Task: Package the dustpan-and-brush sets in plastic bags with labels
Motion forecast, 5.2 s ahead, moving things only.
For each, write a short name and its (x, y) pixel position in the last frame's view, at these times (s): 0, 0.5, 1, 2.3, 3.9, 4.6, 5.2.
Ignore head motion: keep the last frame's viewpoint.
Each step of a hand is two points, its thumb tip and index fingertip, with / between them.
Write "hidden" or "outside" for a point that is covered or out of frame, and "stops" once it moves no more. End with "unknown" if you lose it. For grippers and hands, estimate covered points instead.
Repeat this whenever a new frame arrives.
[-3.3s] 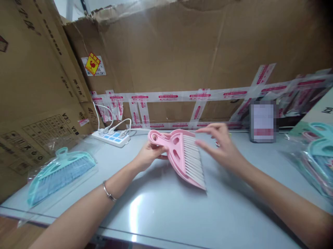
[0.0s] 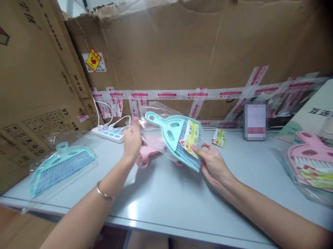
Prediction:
teal dustpan: (180, 140) (189, 138) (166, 142) (145, 133) (146, 137) stops
teal brush with blue bristles: (178, 135) (185, 133) (169, 137) (186, 126) (185, 148) stops
pink dustpan: (315, 163) (315, 163) (315, 163) (315, 163) (226, 140) (167, 141) (176, 147)
pink brush with white bristles: (313, 158) (313, 158) (313, 158) (313, 158) (221, 133) (165, 134) (173, 140)
green and yellow paper label: (190, 137) (202, 133) hidden (240, 138) stops
green and yellow paper label: (317, 176) (317, 176) (317, 176) (317, 176) (230, 146) (174, 144) (191, 142)
clear plastic bag: (161, 131) (70, 147) (70, 147) (70, 147) (70, 147) (70, 147) hidden
clear plastic bag: (310, 169) (310, 169) (310, 169) (310, 169) (233, 153) (173, 137) (92, 121)
left hand: (131, 116)/(136, 133) (106, 117)/(69, 112) (154, 137)/(154, 129) (149, 135)/(139, 131) (161, 135)/(161, 131) (147, 130)/(146, 139) (94, 117)/(78, 118)
right hand: (190, 146)/(204, 145) (198, 141)/(209, 138) unknown

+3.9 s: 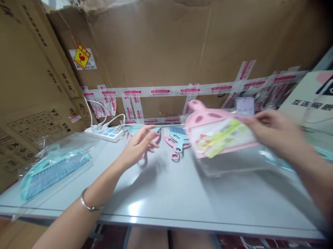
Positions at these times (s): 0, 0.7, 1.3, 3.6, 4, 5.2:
pink dustpan: (216, 131) (160, 136) (169, 141) (144, 131) (141, 133) (141, 133)
pink brush with white bristles: (212, 126) (158, 129) (166, 135) (184, 134) stops
teal dustpan: (286, 159) (286, 159) (286, 159) (286, 159) (212, 146) (188, 131)
teal brush with blue bristles: hidden (296, 153) (296, 153) (296, 153) (210, 140) (187, 126)
green and yellow paper label: (221, 138) (166, 138) (183, 136) (234, 138) stops
green and yellow paper label: hidden (296, 156) (296, 156) (296, 156) (214, 144) (197, 132)
clear plastic bag: (224, 144) (165, 131) (83, 120) (84, 126) stops
clear plastic bag: hidden (293, 165) (293, 165) (293, 165) (230, 164) (87, 120)
left hand: (154, 130)/(155, 127) (140, 127)/(140, 136) (85, 116)/(68, 118) (141, 128)/(142, 126) (157, 128)/(157, 126) (83, 115)/(74, 115)
right hand: (226, 121)/(234, 125) (169, 147)/(174, 141) (181, 145)/(180, 137) unknown

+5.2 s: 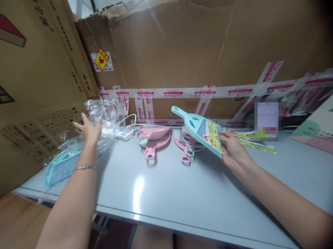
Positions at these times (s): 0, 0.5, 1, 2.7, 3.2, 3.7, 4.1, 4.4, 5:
teal dustpan: (203, 133) (216, 128) (190, 139) (156, 131) stops
teal brush with blue bristles: (202, 129) (216, 124) (193, 132) hidden (229, 138) (229, 138) (229, 138) (229, 138) (230, 134)
green and yellow paper label: (212, 136) (226, 129) (201, 130) hidden hidden (257, 141) (257, 141) (257, 141) hidden
clear plastic bag: (103, 118) (118, 116) (118, 116) (103, 132) (100, 120) (95, 135) stops
left hand: (100, 113)/(92, 112) (157, 122)/(152, 108) (172, 129)/(165, 125) (139, 146)/(141, 139) (95, 115)/(99, 109) (134, 127)/(134, 116) (164, 143)/(165, 136) (158, 137)/(160, 131) (153, 130)/(152, 130)
right hand: (213, 139)/(221, 133) (220, 134)/(219, 126) (191, 137)/(195, 126) unknown

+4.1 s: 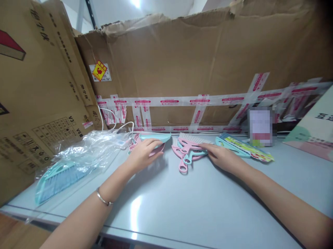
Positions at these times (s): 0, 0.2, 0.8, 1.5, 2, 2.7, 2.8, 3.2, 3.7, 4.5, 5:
teal dustpan: (155, 138) (155, 139) (156, 138) (153, 145) (161, 157) (164, 160) (165, 162) (161, 149) (173, 166) (243, 227) (195, 183)
teal brush with blue bristles: (232, 146) (232, 146) (227, 143) (235, 133) (229, 136) (229, 135) (229, 135) (229, 136) (234, 136) (231, 138) (231, 139)
left hand: (162, 153)/(164, 146) (156, 147)/(158, 140) (151, 140)/(150, 140) (125, 125)/(119, 128) (143, 150)/(134, 151) (142, 166)/(131, 172) (139, 159)/(131, 165) (149, 115)/(147, 118) (183, 116)/(185, 118) (211, 163)/(216, 162) (179, 145)/(180, 142)
right hand: (209, 152)/(198, 145) (226, 155)/(215, 147) (231, 144)/(228, 141) (241, 130)/(244, 129) (231, 136)/(233, 133) (235, 135)/(241, 132) (234, 135)/(240, 132) (238, 134)/(245, 132) (242, 132)/(251, 130) stops

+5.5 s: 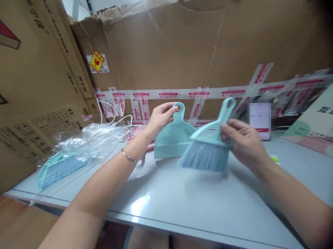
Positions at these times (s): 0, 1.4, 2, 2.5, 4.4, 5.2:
teal dustpan: (174, 139) (171, 161) (170, 164) (170, 165) (174, 166) (169, 167)
teal brush with blue bristles: (209, 144) (170, 157) (169, 159) (169, 160) (173, 161) (175, 163)
left hand: (179, 108)/(180, 107) (170, 136)/(169, 140) (167, 134)/(161, 144) (166, 134)/(159, 145) (170, 140)/(170, 145) (173, 140)/(180, 134)
right hand: (219, 127)/(223, 127) (177, 144)/(174, 144) (176, 145)/(173, 145) (176, 145)/(174, 147) unknown

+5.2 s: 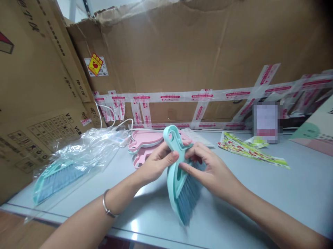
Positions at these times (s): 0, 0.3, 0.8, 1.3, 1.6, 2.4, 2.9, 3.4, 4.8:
teal dustpan: (177, 181) (174, 171) (179, 187) (186, 190) (182, 187) (179, 173) (179, 170) (184, 166) (194, 147)
teal brush with blue bristles: (183, 176) (197, 165) (180, 181) (183, 183) (180, 181) (178, 165) (178, 165) (182, 161) (190, 140)
green and yellow paper label: (250, 151) (250, 151) (250, 151) (250, 151) (250, 151) (250, 151) (237, 146) (241, 127) (195, 147)
left hand: (181, 151)/(186, 142) (164, 136)/(172, 133) (182, 149)/(184, 146) (177, 150)/(179, 149) (179, 151)/(178, 149) (175, 165)/(177, 148) (175, 162)/(176, 152) (177, 154)/(175, 150) (127, 151)/(121, 129)
right hand: (182, 160)/(187, 163) (198, 149)/(204, 152) (177, 159)/(188, 167) (179, 158)/(178, 160) (178, 156)/(175, 157) (179, 164)/(177, 158) (234, 146)/(249, 145) (241, 120)/(239, 130) (193, 143)/(192, 137)

